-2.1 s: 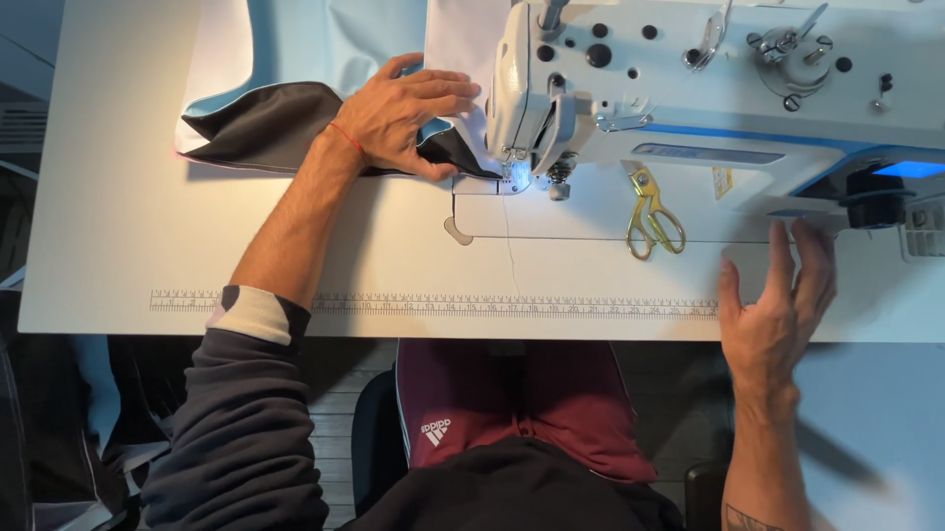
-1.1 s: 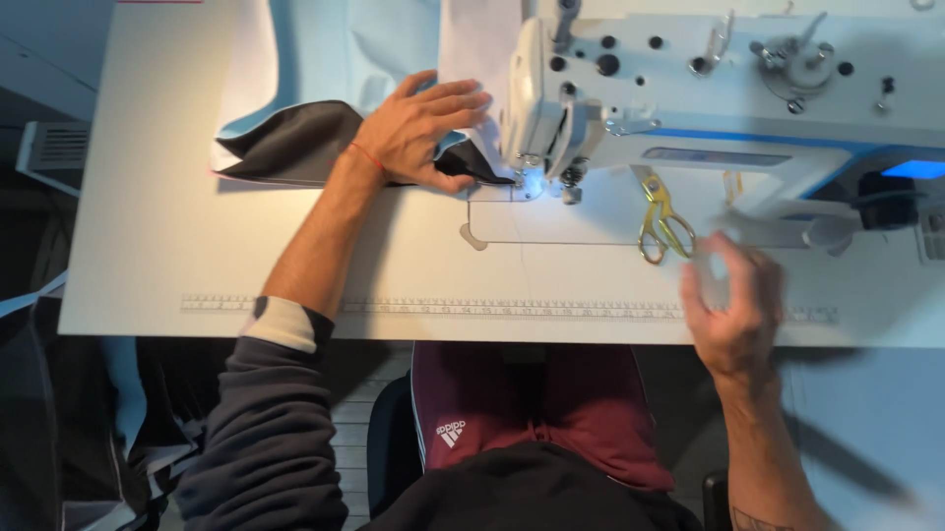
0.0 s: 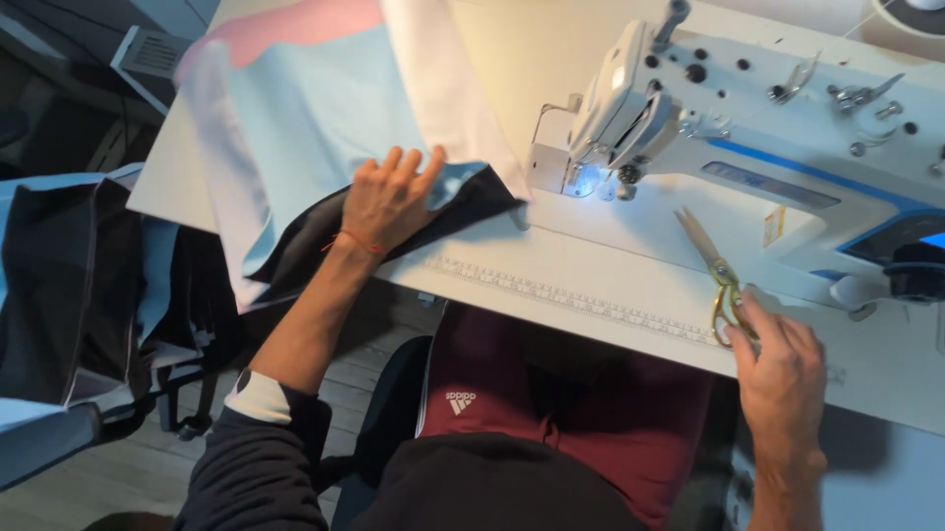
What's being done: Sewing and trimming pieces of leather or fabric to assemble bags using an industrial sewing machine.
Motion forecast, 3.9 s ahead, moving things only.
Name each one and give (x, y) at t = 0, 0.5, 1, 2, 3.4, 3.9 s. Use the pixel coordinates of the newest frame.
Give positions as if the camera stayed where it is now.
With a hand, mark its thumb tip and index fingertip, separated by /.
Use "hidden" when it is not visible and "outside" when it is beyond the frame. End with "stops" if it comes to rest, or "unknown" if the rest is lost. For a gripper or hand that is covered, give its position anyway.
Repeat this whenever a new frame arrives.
blue, pink, white and black fabric bag: (347, 133) (252, 154) (244, 151) (238, 143) (211, 155) (114, 247)
gold-handled scissors: (721, 277) (547, 337) (432, 244) (436, 203) (688, 299) (671, 271)
left hand: (451, 198)/(439, 152) (372, 176)/(352, 137) (372, 178)/(340, 135) (370, 176)/(340, 134) (267, 223)/(244, 190) (119, 299)/(82, 293)
right hand: (726, 331)/(744, 295) (565, 368)/(538, 347) (466, 247)/(407, 279) (464, 196)/(425, 232) (676, 354)/(699, 319) (430, 223)/(443, 159)

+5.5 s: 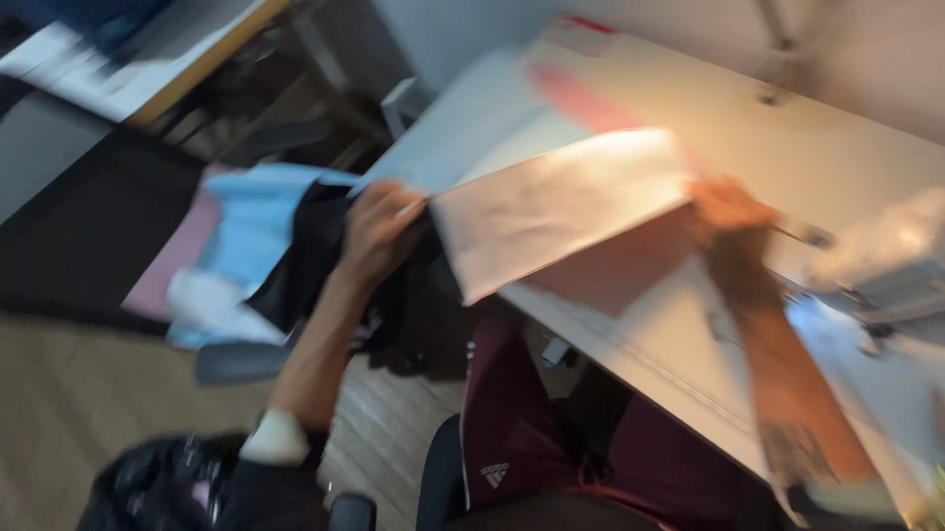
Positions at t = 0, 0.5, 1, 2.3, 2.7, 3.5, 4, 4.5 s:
blue, pink, white and black fabric bag: (539, 184) (550, 163) (536, 157) (572, 180) (557, 190) (563, 197) (564, 184) (563, 173)
gold-handled scissors: hidden hidden hidden (936, 501) (838, 490) (631, 344) (612, 330) (593, 325)
left hand: (425, 218)/(423, 201) (526, 234)/(522, 230) (634, 248)/(627, 248) (646, 289)/(633, 293) (624, 301)/(613, 297) (581, 302)/(573, 291) (567, 293)/(559, 286) (553, 288)/(546, 285)

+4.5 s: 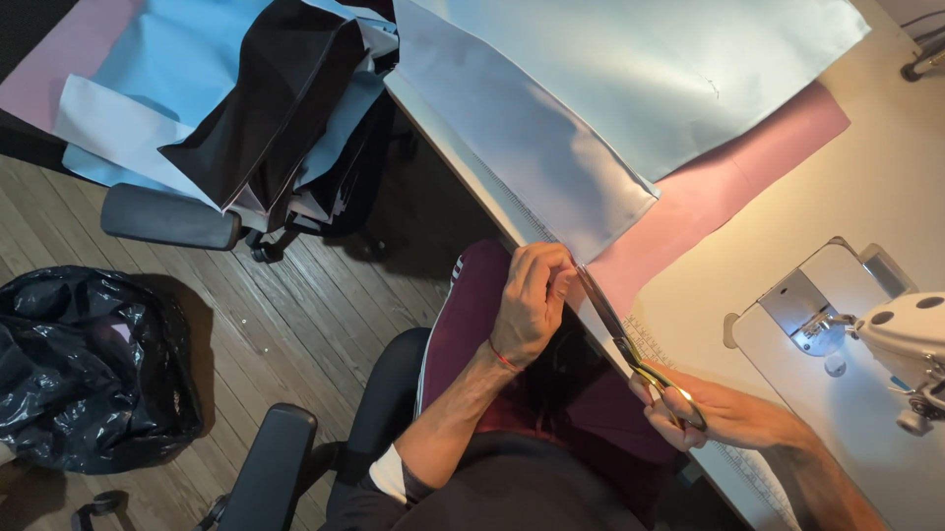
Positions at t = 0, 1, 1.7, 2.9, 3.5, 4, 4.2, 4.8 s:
blue, pink, white and black fabric bag: (613, 111) (616, 105) (607, 109) (580, 130) (580, 130) (580, 130) (580, 130) (543, 188)
gold-handled scissors: (632, 357) (609, 327) (643, 358) (743, 478) outside outside outside hidden
left hand: (576, 271)/(567, 265) (576, 274)/(568, 266) (573, 280)/(567, 274) (629, 384)/(637, 370) (451, 268)/(457, 258) (415, 223)/(406, 227) (407, 188)/(378, 158) (438, 371)/(425, 366)
right hand: (664, 386)/(645, 409) (648, 385)/(631, 403) (641, 417)/(671, 412) outside/(744, 530) outside outside outside (518, 383)/(506, 334)

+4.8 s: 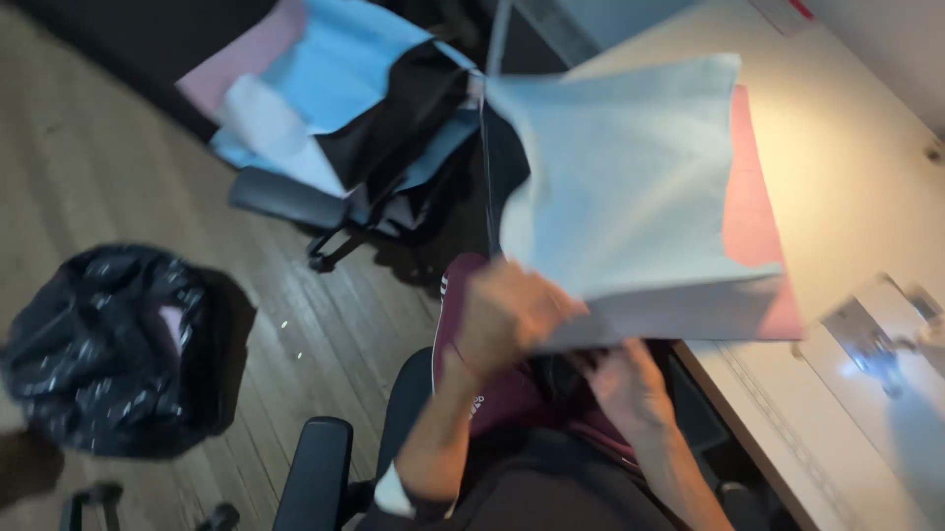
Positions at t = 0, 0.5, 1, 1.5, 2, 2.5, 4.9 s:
blue, pink, white and black fabric bag: (635, 207) (601, 273) (499, 99) (377, 71) (354, 72) (382, 69) hidden
black plastic bag of fabric pieces: (118, 351) (118, 351) (118, 351) (118, 351) (118, 351) (118, 351) (115, 375)
left hand: (577, 306)/(567, 299) (444, 306)/(452, 286) (347, 228)/(318, 198) (387, 98)/(340, 66) (398, 138)/(348, 108) (363, 239)/(325, 234) unknown
right hand: (620, 350)/(603, 314) (742, 272)/(739, 235) outside (415, 44)/(421, 20) (395, 85)/(401, 39) (342, 29)/(344, 19) (100, 354)/(112, 351)

